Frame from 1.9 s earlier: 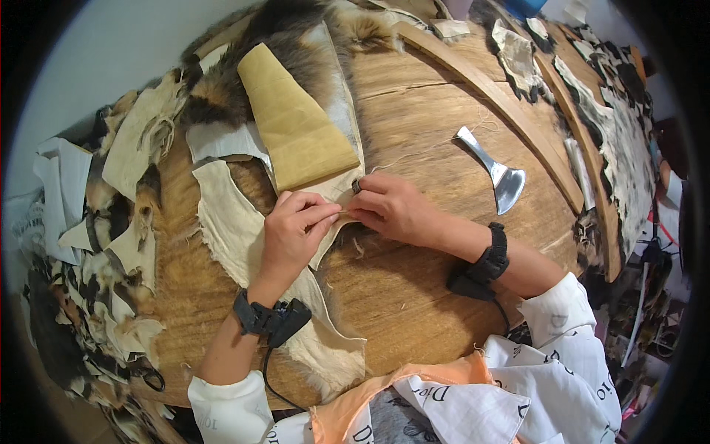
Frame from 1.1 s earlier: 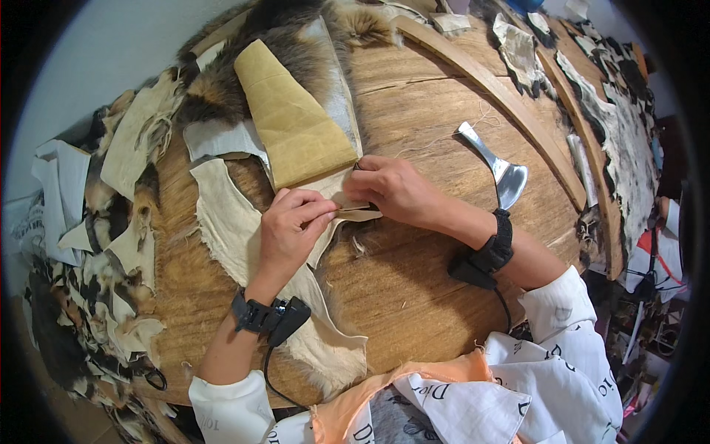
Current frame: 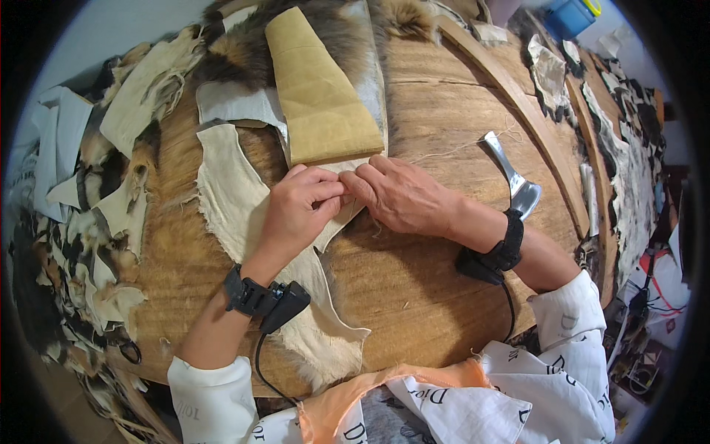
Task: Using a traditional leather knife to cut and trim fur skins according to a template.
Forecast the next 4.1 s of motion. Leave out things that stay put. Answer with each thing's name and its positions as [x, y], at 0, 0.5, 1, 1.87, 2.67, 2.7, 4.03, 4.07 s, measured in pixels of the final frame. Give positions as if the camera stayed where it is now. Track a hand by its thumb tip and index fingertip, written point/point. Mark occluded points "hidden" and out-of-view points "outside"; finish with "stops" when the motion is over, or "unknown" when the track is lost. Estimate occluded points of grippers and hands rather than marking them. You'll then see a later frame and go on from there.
long fur piece with cream leather back: [295, 272] [294, 268] [291, 271] [293, 270] [290, 270] [293, 270] [262, 252] [260, 251]
sewing needle with white thread: [345, 195] [346, 187] [452, 234] [357, 193] [409, 182] [406, 184] [370, 227] [366, 225]
left hand: [339, 200]/[344, 189] [334, 199]/[341, 186] [347, 205]/[355, 192] [344, 202]/[349, 193] [341, 203]/[351, 191] [342, 202]/[353, 190] [364, 245]/[370, 231] [363, 232]/[366, 219]
right hand: [366, 206]/[349, 177] [362, 218]/[353, 203] [477, 235]/[477, 221] [380, 187]/[378, 177] [435, 195]/[436, 179] [428, 196]/[429, 179] [387, 222]/[382, 217] [384, 227]/[379, 223]

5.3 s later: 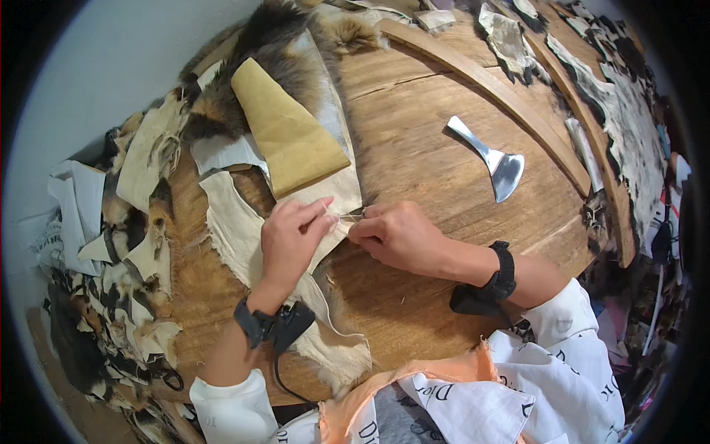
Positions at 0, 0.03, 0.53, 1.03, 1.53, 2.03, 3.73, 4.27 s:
long fur piece with cream leather back: [259, 272] [258, 271] [259, 249] [259, 253] [292, 287] [298, 286] [293, 274] [294, 274]
sewing needle with white thread: [347, 218] [348, 217] [424, 248] [447, 266] [316, 222] [332, 216] [310, 216] [309, 217]
left hand: [339, 224]/[337, 214] [337, 220]/[335, 212] [358, 223]/[358, 217] [351, 209]/[349, 205] [294, 241]/[288, 216] [308, 249]/[300, 219] [296, 227]/[297, 218] [300, 227]/[299, 221]
right hand: [364, 242]/[358, 239] [368, 243]/[362, 239] [465, 268]/[458, 265] [474, 274]/[483, 270] [318, 224]/[317, 219] [341, 214]/[335, 203] [321, 209]/[318, 206] [321, 212]/[316, 209]

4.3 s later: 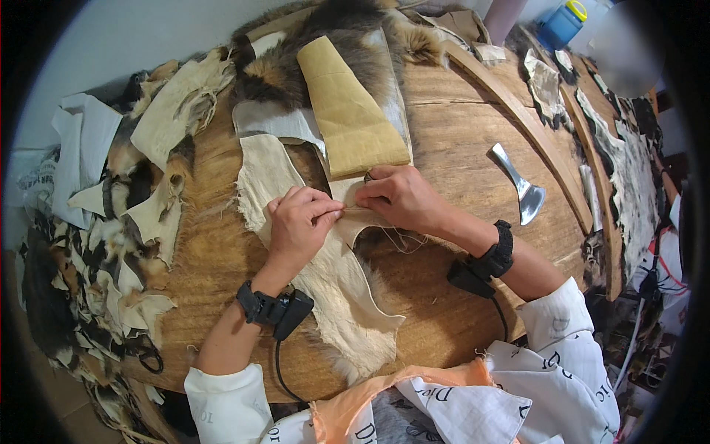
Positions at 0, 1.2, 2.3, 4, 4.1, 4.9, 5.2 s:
sewing needle with white thread: [352, 206] [348, 213] [451, 213] [413, 212] [439, 218] [381, 241] [463, 248]
left hand: [337, 215]/[338, 209] [328, 210]/[331, 208] [332, 217]/[342, 206] [338, 209]/[335, 205] [337, 208]/[333, 204] [330, 212]/[326, 199] [330, 206]/[327, 206]
right hand: [365, 204]/[361, 200] [354, 215]/[353, 193] [495, 202]/[482, 203] [421, 226]/[422, 218] [459, 236]/[459, 228] [409, 249]/[409, 241] [490, 257]/[495, 250]

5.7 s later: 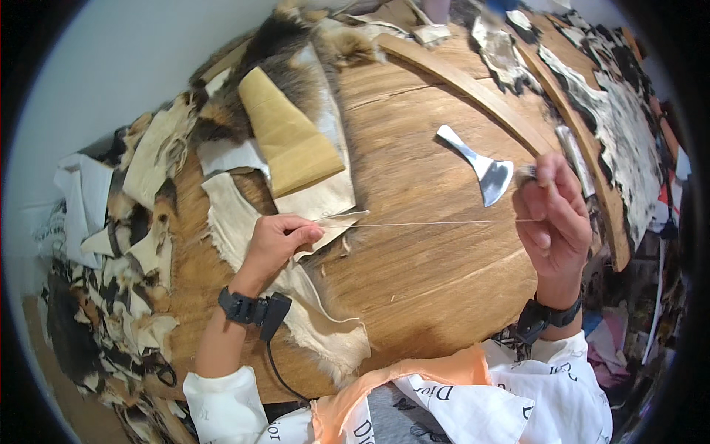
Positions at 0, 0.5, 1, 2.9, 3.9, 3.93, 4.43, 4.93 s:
steel leather knife with fan-shaped blade: [483, 166] [483, 166] [483, 166] [483, 166] [483, 166] [483, 166] [468, 149] [488, 171]
yellow and white pattern template: [291, 138] [291, 138] [291, 138] [291, 138] [291, 138] [291, 138] [302, 134] [334, 186]
long fur piece with cream leather back: [291, 280] [285, 289] hidden [264, 261] [267, 262] [265, 262] [289, 264] [289, 264]
sewing needle with white thread: [488, 222] [603, 160] [556, 177] hidden hidden hidden hidden hidden
left hand: [318, 230]/[322, 231] [304, 220]/[302, 234] [310, 219]/[299, 233] [333, 230]/[334, 194] [345, 233]/[346, 198] [345, 233]/[345, 198] [281, 158]/[262, 150] [322, 252]/[324, 241]
right hand: [556, 190]/[543, 177] [629, 161]/[627, 159] [569, 152]/[569, 153] [379, 207]/[377, 199] [376, 209]/[370, 204] [376, 208]/[370, 204] [471, 169]/[479, 149] [477, 166]/[482, 152]

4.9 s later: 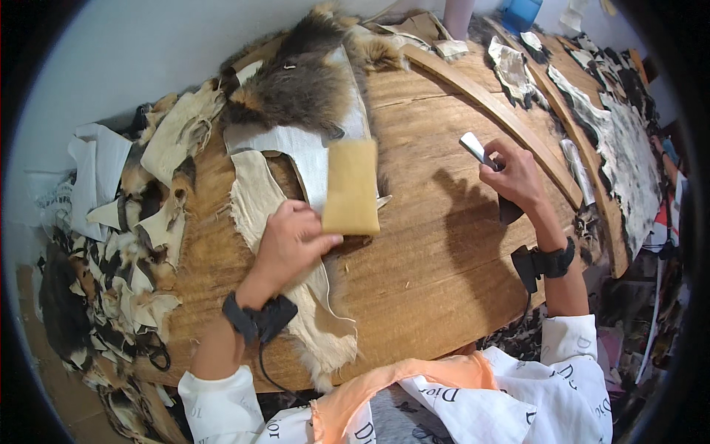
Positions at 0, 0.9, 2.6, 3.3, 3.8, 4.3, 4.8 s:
steel leather knife with fan-shaped blade: [494, 173] [344, 214] [359, 227] [343, 206] [346, 208] [341, 240] [415, 212]
yellow and white pattern template: [349, 178] [336, 184] [336, 184] [336, 184] [336, 184] [336, 184] [340, 198]
long fur piece with cream leather back: [305, 283] [280, 250] [239, 228] [238, 236] stops
small dark fur scrap: hidden hidden hidden [379, 203] [375, 202] [420, 278] [420, 278]
left hand: [335, 240]/[337, 229] [317, 302]/[314, 265] [302, 281]/[293, 232] [356, 199]/[356, 209] [366, 204]/[363, 211] [362, 237]/[359, 238] [321, 279]/[322, 257]
right hand: [484, 168]/[488, 156] [331, 208]/[322, 209] [336, 222]/[351, 217] [389, 200]/[393, 196] [384, 204]/[387, 200] [420, 256]/[424, 225] [400, 213]/[395, 207]

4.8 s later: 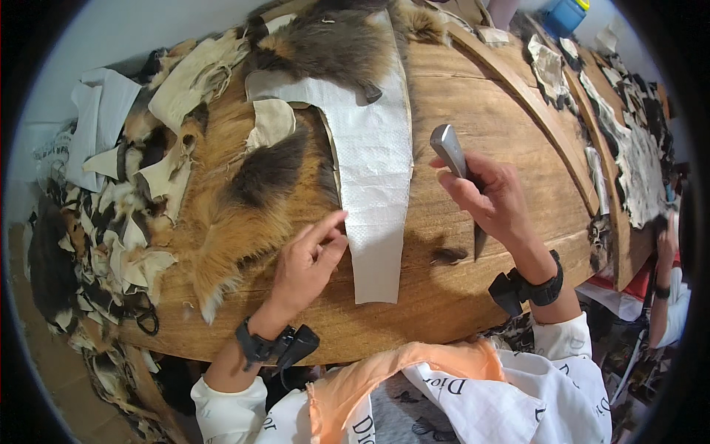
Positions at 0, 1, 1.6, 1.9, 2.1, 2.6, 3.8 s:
steel leather knife with fan-shaped blade: [466, 183] [463, 111] [346, 164] [342, 170] [336, 173] [352, 173] [464, 104]
yellow and white pattern template: [374, 161] [349, 98] stops
thin gray fur trimming: hidden hidden hidden hidden [342, 223] [357, 214] [403, 234]
left hand: [348, 243]/[351, 220] [346, 220]/[344, 220] [348, 221]/[347, 226] [348, 220]/[347, 223] [350, 221]/[349, 223] [358, 220]/[355, 218] [418, 231]/[413, 224]
right hand: [447, 183]/[440, 176] [445, 98]/[422, 119] [351, 192]/[351, 199] [349, 195]/[350, 200] [346, 197]/[347, 200] [360, 200]/[353, 196] [456, 128]/[453, 129]

